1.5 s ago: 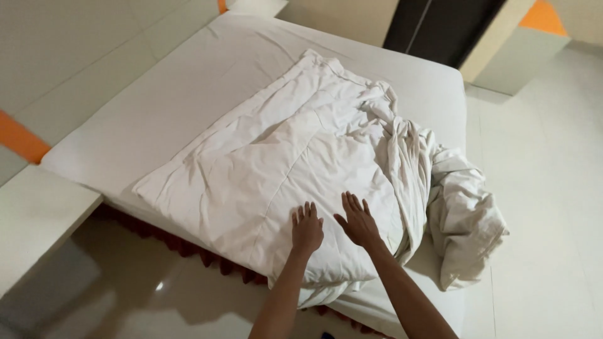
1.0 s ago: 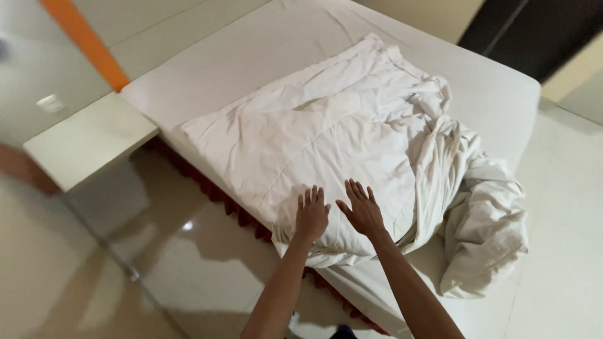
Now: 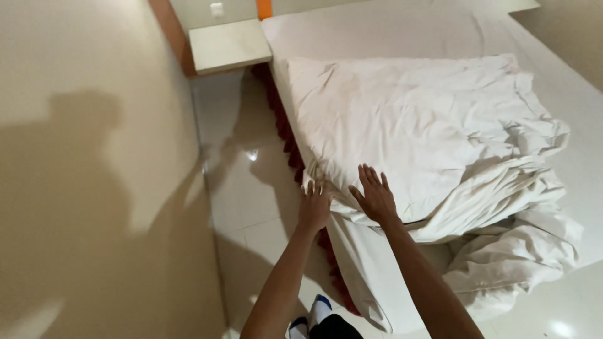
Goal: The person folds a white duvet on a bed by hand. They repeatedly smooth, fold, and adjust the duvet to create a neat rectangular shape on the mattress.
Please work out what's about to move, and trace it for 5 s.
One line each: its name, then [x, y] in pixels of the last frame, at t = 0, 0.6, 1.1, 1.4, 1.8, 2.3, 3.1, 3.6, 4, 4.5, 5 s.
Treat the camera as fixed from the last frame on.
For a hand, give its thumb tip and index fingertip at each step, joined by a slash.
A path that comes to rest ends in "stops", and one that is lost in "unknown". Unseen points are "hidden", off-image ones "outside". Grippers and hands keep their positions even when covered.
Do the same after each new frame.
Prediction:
white duvet: [433, 160] [433, 160] [433, 160] [433, 160] [433, 160] [433, 160] [430, 153] [444, 148] [452, 154] [477, 171] [416, 156]
left hand: [327, 202]/[322, 183] [336, 219]/[325, 199] [359, 234]/[343, 216] [377, 266]/[358, 245] [410, 267]/[391, 246] [475, 248]/[458, 225] [440, 253]/[435, 235] [477, 288]/[462, 271] [551, 318]/[531, 296] outside/[586, 338] outside
right hand: [348, 191]/[359, 169] [355, 209]/[357, 182] [368, 231]/[367, 199] [394, 266]/[393, 228] [432, 273]/[430, 232] [496, 259]/[491, 223] [470, 259]/[466, 225] [508, 268]/[490, 252] [580, 295]/[553, 280] outside outside

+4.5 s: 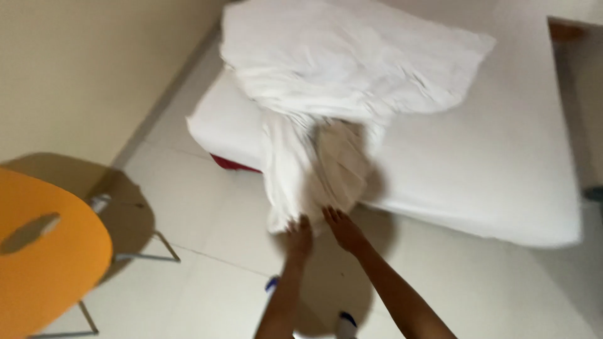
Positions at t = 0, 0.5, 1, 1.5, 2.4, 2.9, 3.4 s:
white duvet: [334, 89] [324, 82] [324, 82] [324, 82] [332, 89] [328, 82] [328, 65]
left hand: [311, 243]/[306, 217] [346, 224]/[332, 203] [339, 186]/[328, 167] [337, 135]/[329, 121] [328, 112]/[329, 109] [327, 127]/[323, 115] [341, 145]/[334, 135]
right hand: [339, 231]/[323, 208] [367, 218]/[364, 191] [365, 182]/[365, 156] [357, 137]/[358, 117] [342, 115]/[345, 97] [355, 119]/[343, 106] [371, 125]/[354, 113]

